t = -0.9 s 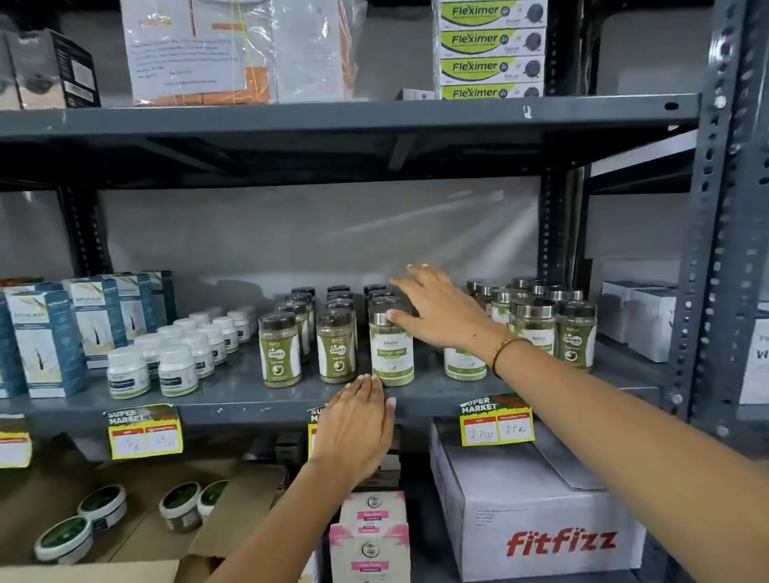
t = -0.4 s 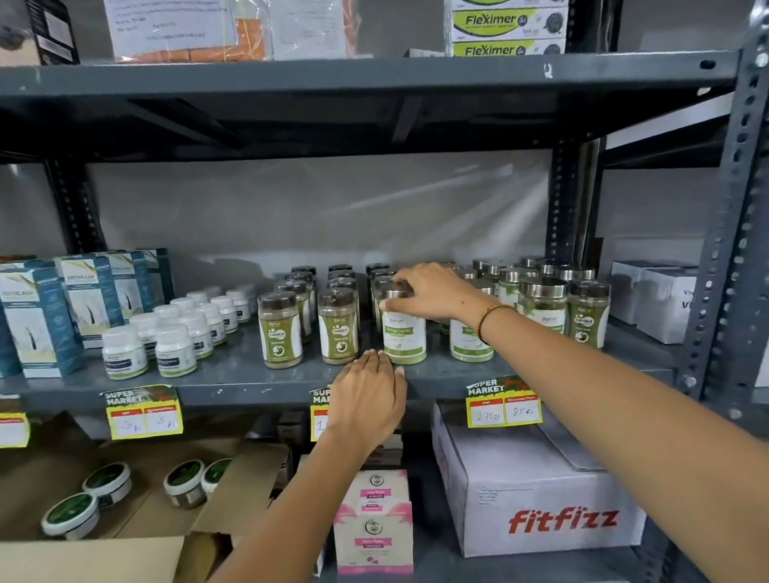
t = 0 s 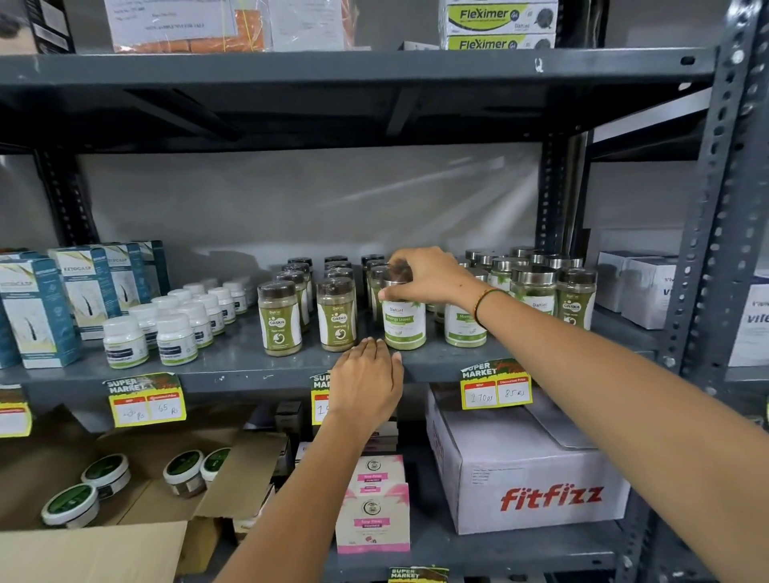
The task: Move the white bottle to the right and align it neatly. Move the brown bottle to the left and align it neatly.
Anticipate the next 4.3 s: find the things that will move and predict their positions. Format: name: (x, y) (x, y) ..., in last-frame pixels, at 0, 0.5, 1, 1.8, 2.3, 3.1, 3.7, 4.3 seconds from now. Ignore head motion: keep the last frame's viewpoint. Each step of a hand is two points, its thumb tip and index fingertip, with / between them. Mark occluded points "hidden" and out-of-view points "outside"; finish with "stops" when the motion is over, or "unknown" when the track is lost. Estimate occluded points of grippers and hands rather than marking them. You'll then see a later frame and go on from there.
white and green labelled jar with silver lid: (404, 311) (494, 273) (629, 302) (631, 308) (627, 300) stops
brown jar with olive label and dark lid: (576, 302) (576, 302) (576, 302) (576, 302) (576, 302) (552, 209) (405, 275) (394, 310)
left hand: (395, 354)/(377, 344) (393, 361)/(378, 358) (393, 361)/(378, 360) (393, 360)/(377, 357) (394, 360)/(377, 358) (393, 356)/(379, 349) (394, 353)/(379, 341) (393, 353)/(374, 337)
right hand: (378, 293)/(391, 266) (472, 234)/(483, 218) (590, 277)/(609, 259) (604, 286)/(622, 269) (562, 281)/(566, 252) (541, 213)/(543, 177) (398, 265)/(394, 240) (385, 298)/(380, 273)

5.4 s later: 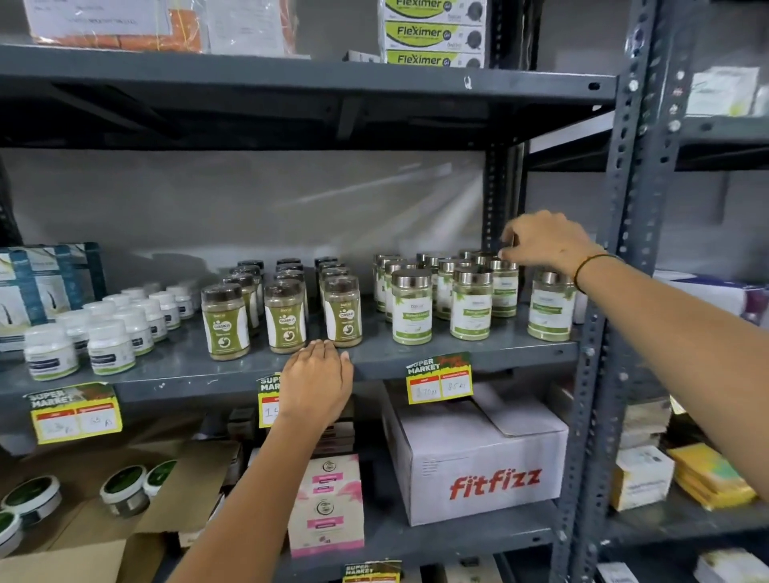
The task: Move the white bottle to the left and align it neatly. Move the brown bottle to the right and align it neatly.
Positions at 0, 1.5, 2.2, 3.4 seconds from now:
white and green labelled jar with silver lid: (552, 305) (528, 300) (523, 292) (523, 292)
right hand: (501, 253)/(509, 244) (513, 282)/(517, 267) (471, 261)/(481, 252) (362, 264)/(369, 234)

